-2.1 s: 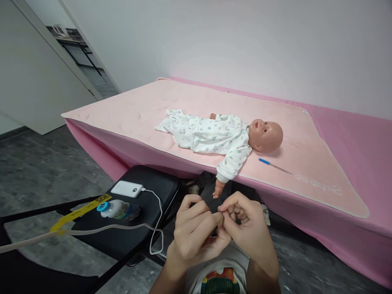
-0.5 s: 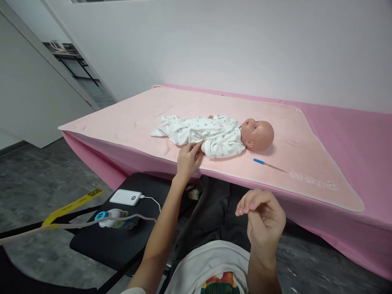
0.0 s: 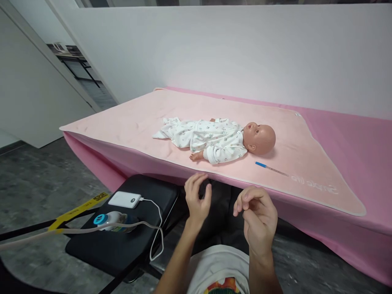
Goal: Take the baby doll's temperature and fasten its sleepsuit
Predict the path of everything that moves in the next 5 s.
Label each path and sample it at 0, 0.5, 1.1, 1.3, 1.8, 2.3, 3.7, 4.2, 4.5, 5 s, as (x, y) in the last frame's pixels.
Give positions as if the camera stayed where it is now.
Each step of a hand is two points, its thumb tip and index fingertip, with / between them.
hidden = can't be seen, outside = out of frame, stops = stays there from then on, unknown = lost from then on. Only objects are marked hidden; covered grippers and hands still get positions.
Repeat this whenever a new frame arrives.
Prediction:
left hand: (208, 184)/(207, 176) (216, 213)/(223, 212) (223, 223)/(231, 222) stops
right hand: (243, 207)/(245, 205) (225, 206)/(236, 208) (226, 219)/(243, 212) (226, 218)/(243, 209) (227, 211)/(244, 211) (228, 217)/(243, 214) unknown

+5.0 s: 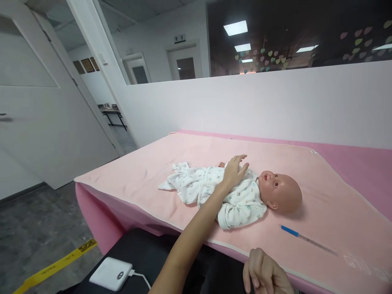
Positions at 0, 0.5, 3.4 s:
left hand: (246, 163)/(247, 157) (245, 169)/(248, 168) (247, 172)/(247, 172)
right hand: (261, 285)/(270, 293) outside (337, 285)/(329, 278)

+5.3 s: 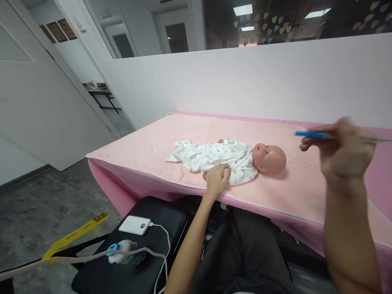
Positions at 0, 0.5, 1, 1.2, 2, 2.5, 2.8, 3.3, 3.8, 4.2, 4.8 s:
blue-capped pen: (334, 136) (273, 149) (290, 182) (294, 192) (278, 185) (278, 182) stops
left hand: (229, 168)/(231, 170) (227, 166)/(228, 168) (228, 168)/(229, 169) (228, 168)/(229, 170) (248, 150)/(247, 153) (246, 154)/(248, 153) (242, 151)/(243, 153) (242, 149)/(243, 150) (242, 149)/(243, 151) (241, 152)/(245, 150) (238, 150)/(243, 151)
right hand: (308, 132)/(294, 143) (277, 129)/(273, 141) unknown

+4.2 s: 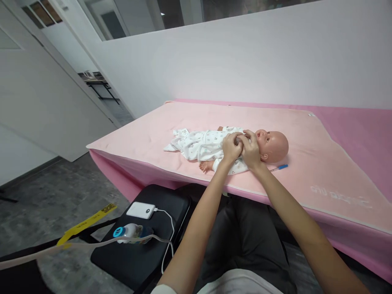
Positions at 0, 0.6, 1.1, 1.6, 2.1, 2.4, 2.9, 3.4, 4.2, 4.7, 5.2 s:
left hand: (239, 140)/(243, 137) (236, 138)/(241, 139) (235, 139)/(239, 137) (226, 139)/(229, 144) (230, 146)/(232, 144) stops
right hand: (242, 140)/(236, 138) (241, 139)/(234, 137) (241, 139)/(235, 139) (234, 144)/(228, 141) (235, 145)/(228, 145) (236, 145)/(229, 144) (238, 145)/(231, 142) (235, 144)/(230, 142) stops

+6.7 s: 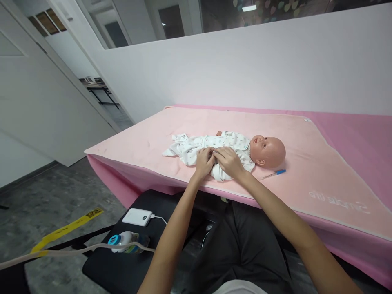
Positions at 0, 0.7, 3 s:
left hand: (214, 153)/(216, 153) (215, 152)/(217, 155) (225, 135)/(225, 135)
right hand: (218, 155)/(214, 154) (218, 153)/(215, 155) (282, 178)/(278, 177)

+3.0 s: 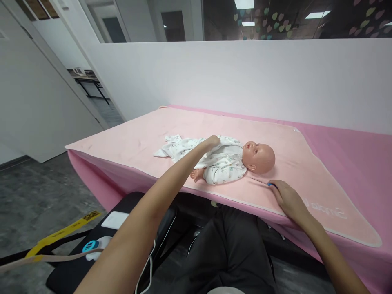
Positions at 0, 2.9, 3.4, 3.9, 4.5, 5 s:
left hand: (219, 141)/(219, 141) (227, 128)/(231, 130) (222, 126)/(226, 126) (224, 131)/(228, 132) (203, 133)/(210, 135) (221, 142)/(225, 144)

